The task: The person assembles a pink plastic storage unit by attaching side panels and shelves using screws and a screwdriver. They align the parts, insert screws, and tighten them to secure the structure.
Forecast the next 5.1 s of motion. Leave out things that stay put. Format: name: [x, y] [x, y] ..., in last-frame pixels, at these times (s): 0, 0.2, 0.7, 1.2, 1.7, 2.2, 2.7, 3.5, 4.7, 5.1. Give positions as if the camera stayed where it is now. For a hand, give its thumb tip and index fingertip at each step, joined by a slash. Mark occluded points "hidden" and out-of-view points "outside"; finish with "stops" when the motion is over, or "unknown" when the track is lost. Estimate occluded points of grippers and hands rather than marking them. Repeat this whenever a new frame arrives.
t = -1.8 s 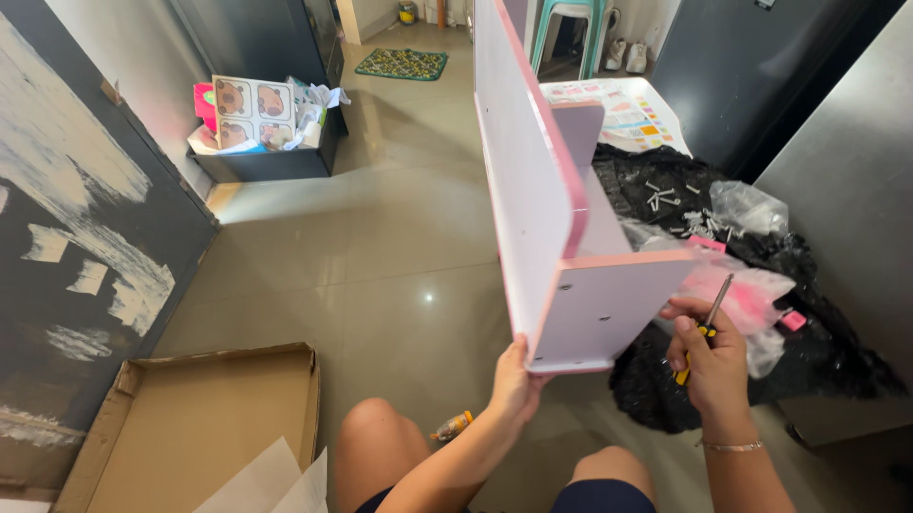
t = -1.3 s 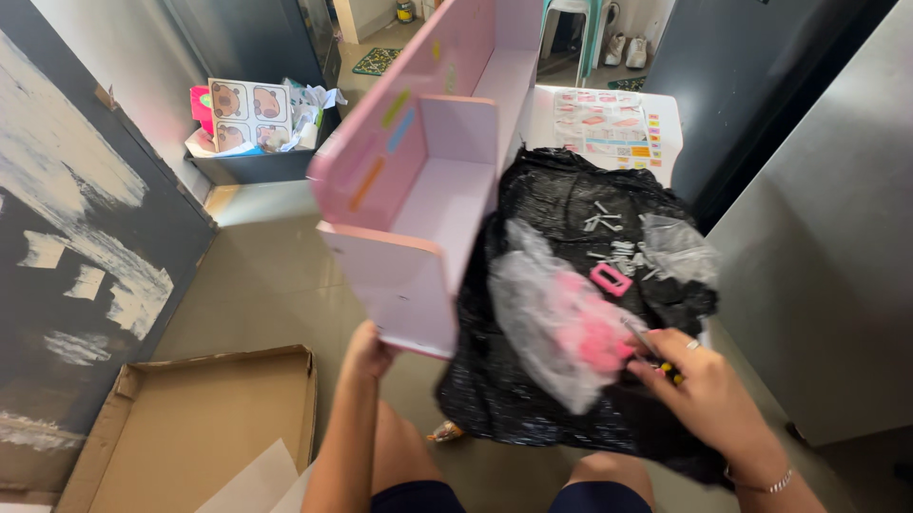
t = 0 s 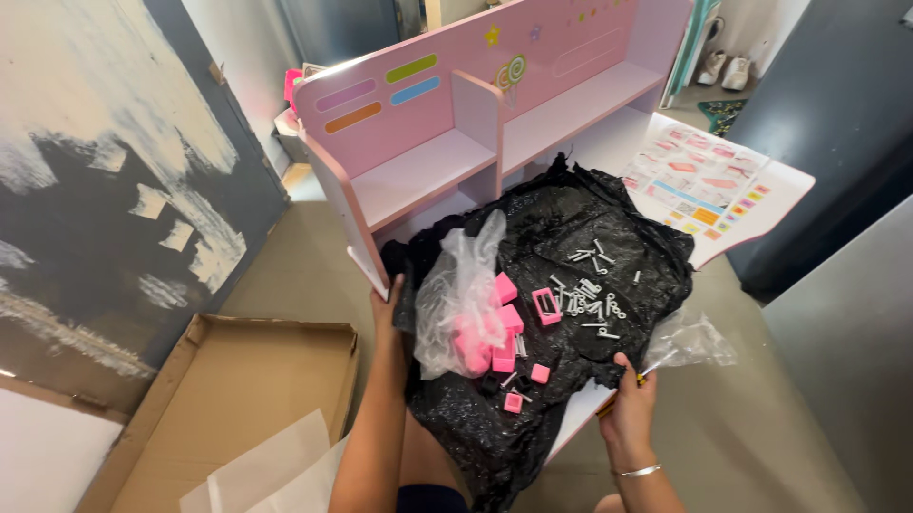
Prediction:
pink children's desk with shelf: [535, 192] [531, 195] [533, 193] [534, 191] [531, 190] [532, 187] [523, 189] [523, 188] [568, 202] [605, 203]
yellow and black screwdriver: [638, 382] [639, 383] [639, 382] [656, 365] [541, 328] [539, 327] [538, 330] [540, 332] [703, 288] [678, 326]
left hand: [394, 276]/[394, 278] [394, 276]/[395, 281] [399, 274]/[370, 271] [395, 272]/[358, 262] [399, 270]/[357, 264] [378, 279]/[379, 264] [360, 271]/[394, 259] [398, 275]/[337, 239] [393, 345]/[399, 321] [440, 393]/[446, 364]
right hand: [618, 357]/[631, 346] [622, 357]/[632, 348] [623, 358]/[631, 345] [632, 351]/[647, 338] [529, 334]/[534, 315] [530, 335]/[535, 316] [528, 338]/[533, 318] [528, 339]/[533, 322] [685, 272]/[686, 272] [672, 299]/[674, 307]

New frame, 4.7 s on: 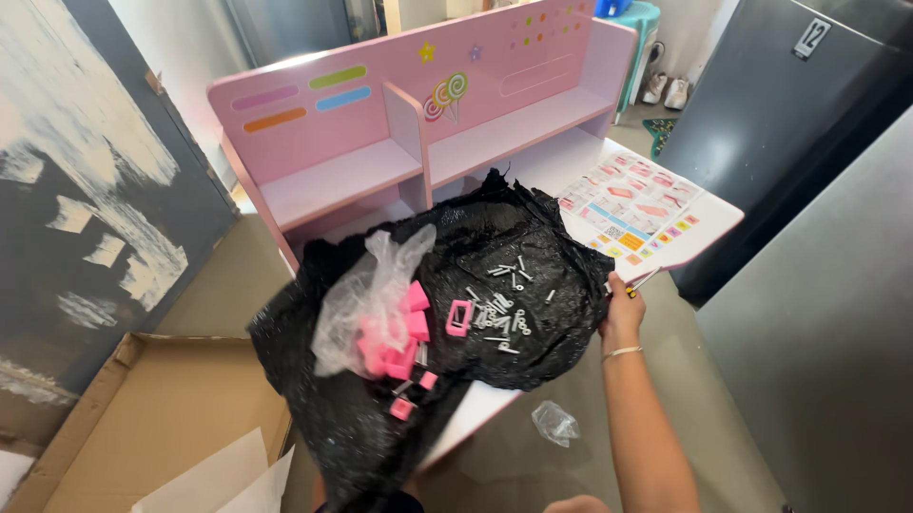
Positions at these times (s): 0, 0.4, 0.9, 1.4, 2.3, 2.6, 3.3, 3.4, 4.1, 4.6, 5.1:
pink children's desk with shelf: [478, 200] [517, 204] [570, 202] [640, 177] stops
yellow and black screwdriver: [629, 289] [595, 323] [600, 327] [614, 374] [760, 290] [710, 304] [680, 271] [679, 274] [676, 272] [703, 274] [696, 267]
assembly instruction sheet: [628, 204] [628, 204] [628, 204] [628, 204] [635, 276] [566, 266] [579, 282] [583, 277] [580, 252] [585, 239] [584, 235]
left hand: [305, 344]/[320, 321] [353, 393]/[367, 365] [473, 375]/[478, 357] [467, 411]/[462, 407] [681, 298]/[691, 290] [558, 225]/[579, 207] [614, 306]/[591, 263] [606, 301]/[598, 258] [586, 268]/[590, 244] [588, 260]/[588, 240] [589, 256]/[587, 236]
right hand: [612, 274]/[614, 274] [596, 299]/[598, 307] [608, 301]/[608, 310] [620, 359]/[619, 361] [779, 278]/[782, 259] [732, 298]/[729, 279] [698, 274]/[696, 260] [696, 275]/[693, 263] [695, 275]/[692, 250] [710, 263]/[698, 259] [701, 263]/[698, 254]

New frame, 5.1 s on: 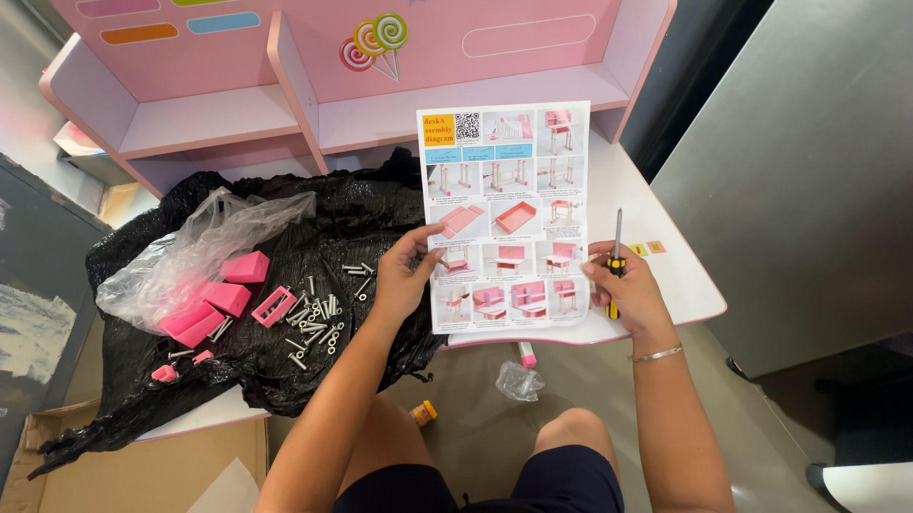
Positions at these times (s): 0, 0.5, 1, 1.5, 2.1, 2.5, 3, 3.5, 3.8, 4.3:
yellow and black screwdriver: [615, 266] [600, 241] [583, 251] [626, 256] stops
assembly instruction sheet: [508, 218] [526, 237] [572, 218] stops
left hand: [443, 252]/[443, 228] [473, 267]/[471, 239] [442, 295]/[420, 249] [436, 296]/[415, 259] [439, 296]/[418, 258] [433, 268]/[437, 242] [346, 64]/outside outside outside outside
right hand: [585, 268]/[588, 256] [594, 250]/[594, 223] [559, 266]/[574, 230] [514, 290]/[534, 252] [523, 289]/[531, 263] [524, 275]/[527, 236] [485, 76]/outside outside outside outside

